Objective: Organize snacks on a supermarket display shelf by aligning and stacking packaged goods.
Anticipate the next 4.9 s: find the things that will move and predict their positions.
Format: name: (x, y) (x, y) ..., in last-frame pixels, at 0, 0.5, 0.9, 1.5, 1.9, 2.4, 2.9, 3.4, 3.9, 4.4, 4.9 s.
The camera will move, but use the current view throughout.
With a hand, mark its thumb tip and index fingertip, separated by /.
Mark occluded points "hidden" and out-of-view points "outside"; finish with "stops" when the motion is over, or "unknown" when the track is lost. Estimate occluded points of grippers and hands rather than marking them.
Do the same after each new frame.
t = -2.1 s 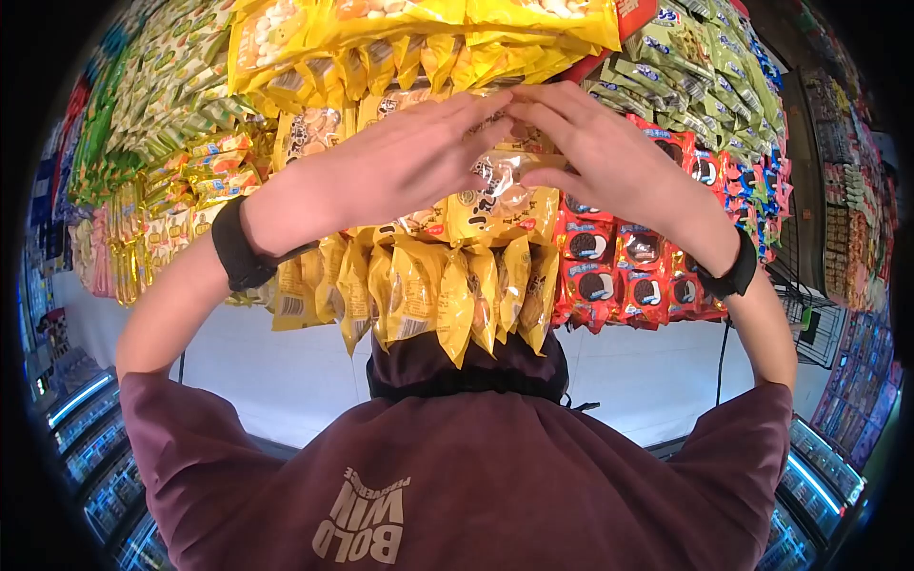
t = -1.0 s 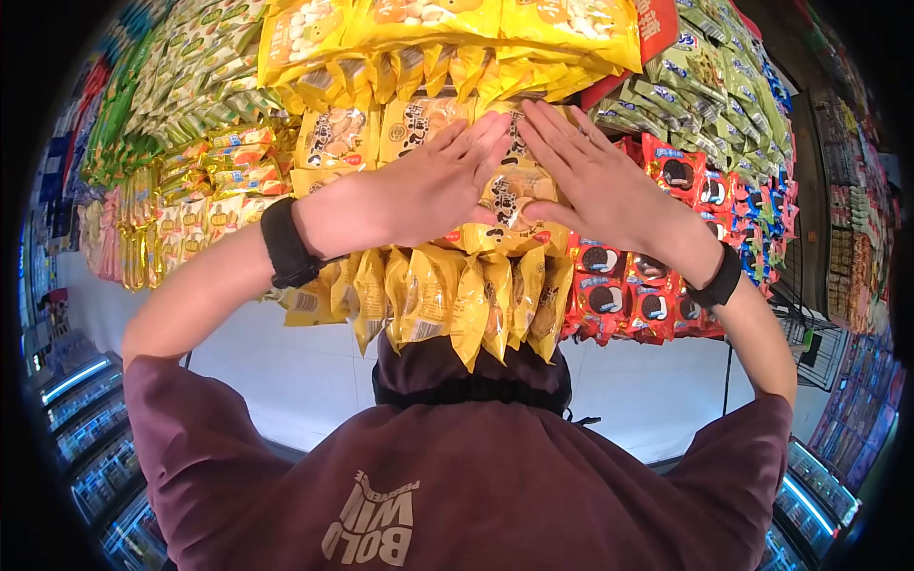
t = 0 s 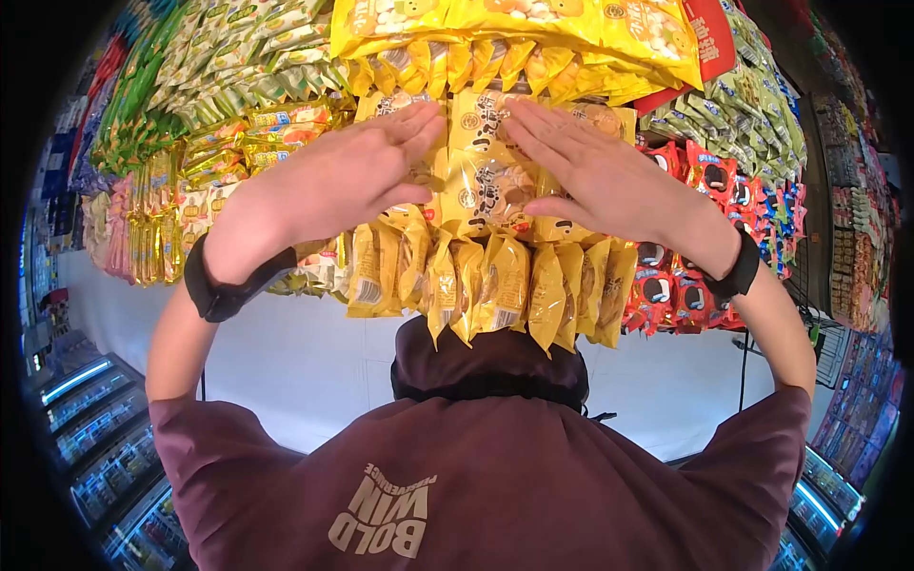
left hand: (416, 193)/(437, 115) (342, 168)/(352, 149) (351, 152)/(360, 137) (367, 179)/(375, 135) (373, 184)/(378, 129) (359, 193)/(406, 161) (416, 197)/(464, 166) (416, 215)/(440, 180) (531, 407)/(525, 400) (676, 416)/(687, 413) (628, 482)/(625, 475)
right hand: (529, 209)/(516, 121) (454, 180)/(450, 137) (432, 148)/(449, 144) (410, 183)/(397, 131) (414, 185)/(398, 121) (473, 193)/(419, 161) (507, 199)/(479, 132) (697, 209)/(690, 195) (737, 344)/(742, 339) (720, 412)/(721, 415) (685, 466)/(679, 467)

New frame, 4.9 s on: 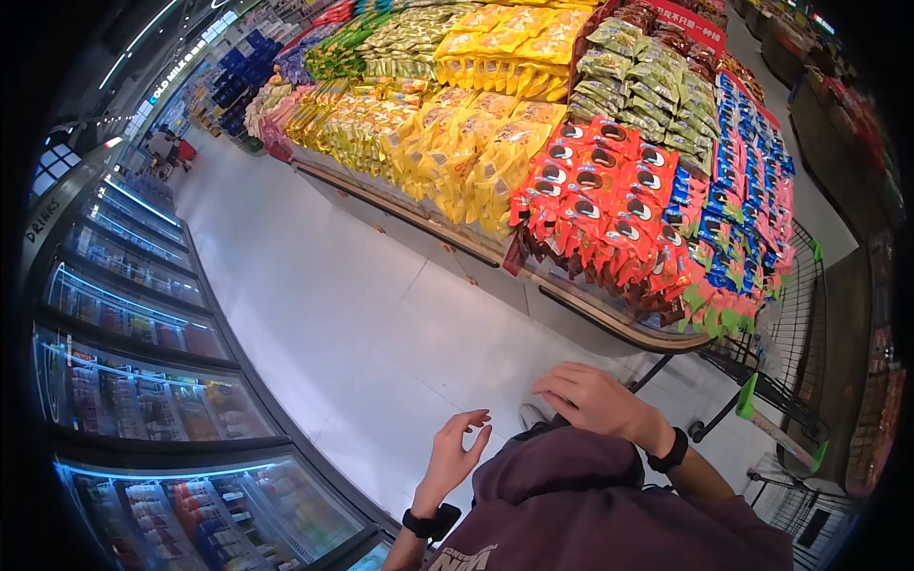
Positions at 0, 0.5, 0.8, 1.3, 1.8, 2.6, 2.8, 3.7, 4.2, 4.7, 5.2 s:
clear ivo snack bag: hidden hidden hidden hidden hidden (733, 348) (739, 347) (778, 332) (729, 378) (685, 414) (688, 409)
left hand: (488, 428)/(487, 413) (639, 422)/(651, 405) (764, 396)/(775, 379) (790, 372)/(792, 364) (791, 340)/(789, 330) (788, 359)/(785, 348) (786, 367)/(783, 355) (783, 341)/(772, 329) (739, 389)/(724, 367) (696, 425)/(683, 401) (695, 422)/(688, 401)
right hand: (551, 399)/(542, 393) (722, 392)/(720, 384) (816, 360)/(818, 349) (794, 339)/(793, 338) (733, 352)/(732, 353) (735, 345)/(736, 345) (747, 352)/(748, 347) (793, 346)/(785, 332) (763, 371)/(751, 358) (714, 422)/(704, 401) (707, 417)/(699, 393)

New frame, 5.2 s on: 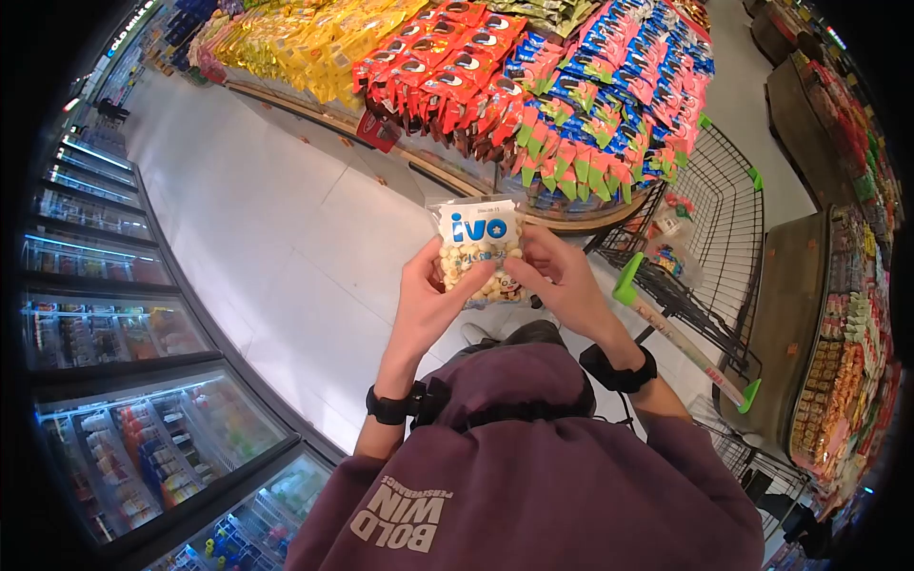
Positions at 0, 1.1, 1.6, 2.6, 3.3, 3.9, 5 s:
clear ivo snack bag: (480, 250) (690, 359) (688, 416) (625, 546) (570, 569) (451, 547) (244, 350)
shopping cart with green corners: (691, 243) (709, 279) (703, 331) (656, 446) (588, 469) (461, 420) (256, 245)
left hand: (488, 267)/(482, 242) (696, 369)/(680, 354) (692, 422)/(677, 409) (622, 552)/(618, 544) (573, 569)/(563, 570) (462, 550)/(449, 550) (247, 355)/(243, 359)
right hand: (509, 265)/(506, 236) (676, 395)/(687, 372) (720, 451)/(735, 430) (681, 534)/(688, 538) (659, 529)/(671, 524) (566, 507)/(585, 494) (303, 306)/(350, 279)

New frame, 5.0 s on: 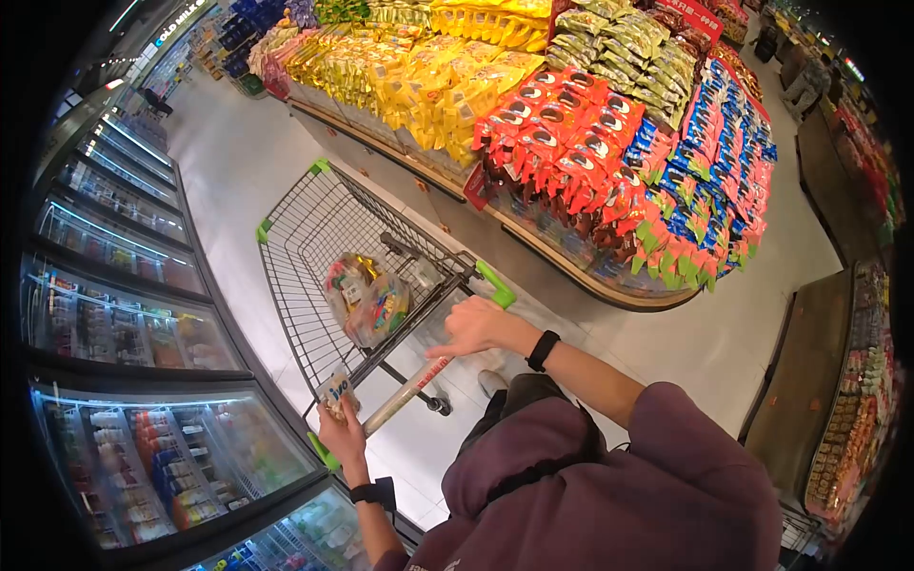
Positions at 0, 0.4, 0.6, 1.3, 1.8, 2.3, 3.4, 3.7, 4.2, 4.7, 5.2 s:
clear ivo snack bag: (337, 393) (289, 311) (276, 282) (255, 216) (253, 193) (297, 99) (294, 93) (289, 98) (306, 80) (353, 40) (368, 44)
shopping cart with green corners: (364, 285) (335, 249) (323, 233) (309, 198) (301, 187) (290, 179) stops
left hand: (342, 398)/(334, 401) (293, 314)/(286, 320) (277, 282)/(271, 290) (255, 213)/(251, 222) (252, 189)/(250, 199) (290, 93)/(299, 97) (298, 59)/(302, 70) (312, 66)/(316, 78) (303, 55)/(312, 66) (342, 47)/(347, 46) (360, 49)/(366, 34)
right hand: (430, 358)/(472, 336) (366, 266)/(401, 259) (340, 239)/(376, 231) (306, 179)/(336, 169) (298, 152)/(326, 146) (300, 127)/(307, 128) (293, 95)/(290, 98) (288, 100)/(284, 103) (298, 85)/(305, 86) (346, 45)/(361, 41) (375, 44)/(379, 29)

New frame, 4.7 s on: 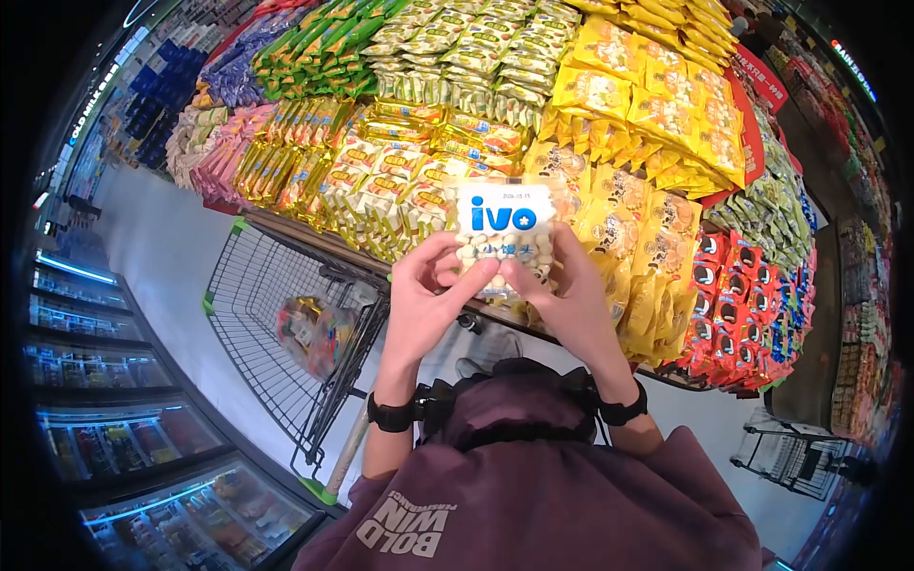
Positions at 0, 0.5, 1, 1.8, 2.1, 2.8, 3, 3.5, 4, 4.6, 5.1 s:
clear ivo snack bag: (504, 238) (581, 280) (556, 219) (591, 244) (600, 242) (596, 244) (616, 232) (613, 225) (625, 251) (565, 224) (596, 237)
left hand: (489, 263)/(481, 244) (543, 273)/(563, 247) (549, 244)/(519, 198) (555, 247)/(535, 202) (560, 268)/(547, 242) (593, 248)/(561, 182) (596, 254)/(571, 201) (586, 246)/(568, 206) (583, 220)/(580, 199) (573, 239)/(555, 205) (563, 229)/(561, 213)
right hand: (507, 264)/(518, 237) (590, 278)/(595, 241) (586, 273)/(619, 191) (591, 265)/(609, 224) (610, 242)/(617, 225) (615, 259)/(612, 228) (632, 241)/(632, 212) (622, 250)/(628, 213) (640, 270)/(645, 249) (627, 276)/(629, 234) (608, 261)/(615, 224)

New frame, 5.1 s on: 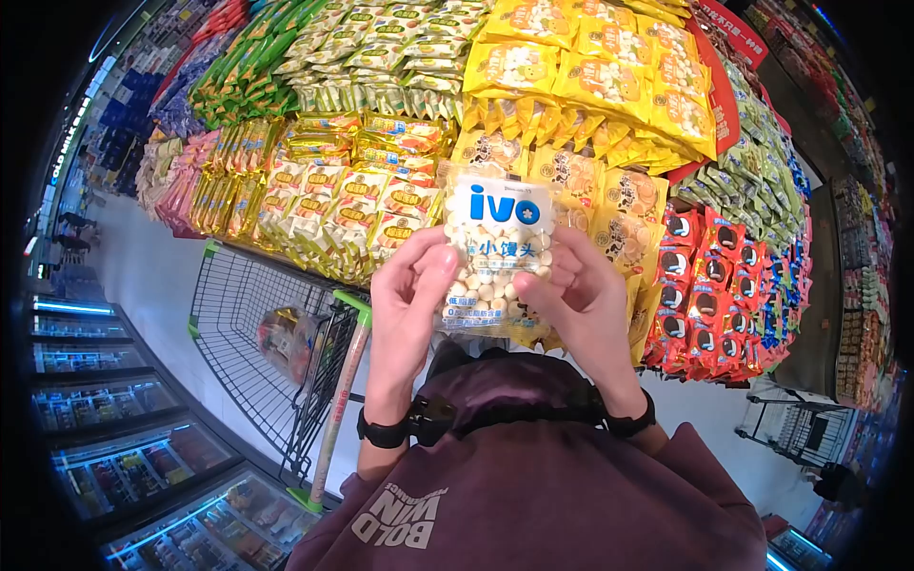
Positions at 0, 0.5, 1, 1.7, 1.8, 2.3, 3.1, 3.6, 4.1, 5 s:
clear ivo snack bag: (498, 253) (510, 301) (498, 259) (492, 263) (487, 264) (382, 292) (315, 255) (321, 145) outside outside
left hand: (451, 252)/(457, 228) (458, 311)/(485, 278) (485, 279)/(470, 231) (467, 277)/(449, 233) (471, 278)/(454, 232) (372, 316)/(362, 274) (341, 283)/(333, 244) (301, 139)/(314, 123) outside outside
right hand: (511, 284)/(529, 231) (538, 302)/(533, 274) (517, 291)/(550, 224) (524, 287)/(550, 233) (517, 289)/(543, 235) (403, 313)/(412, 268) (338, 303)/(303, 206) (362, 170)/(335, 97) outside outside

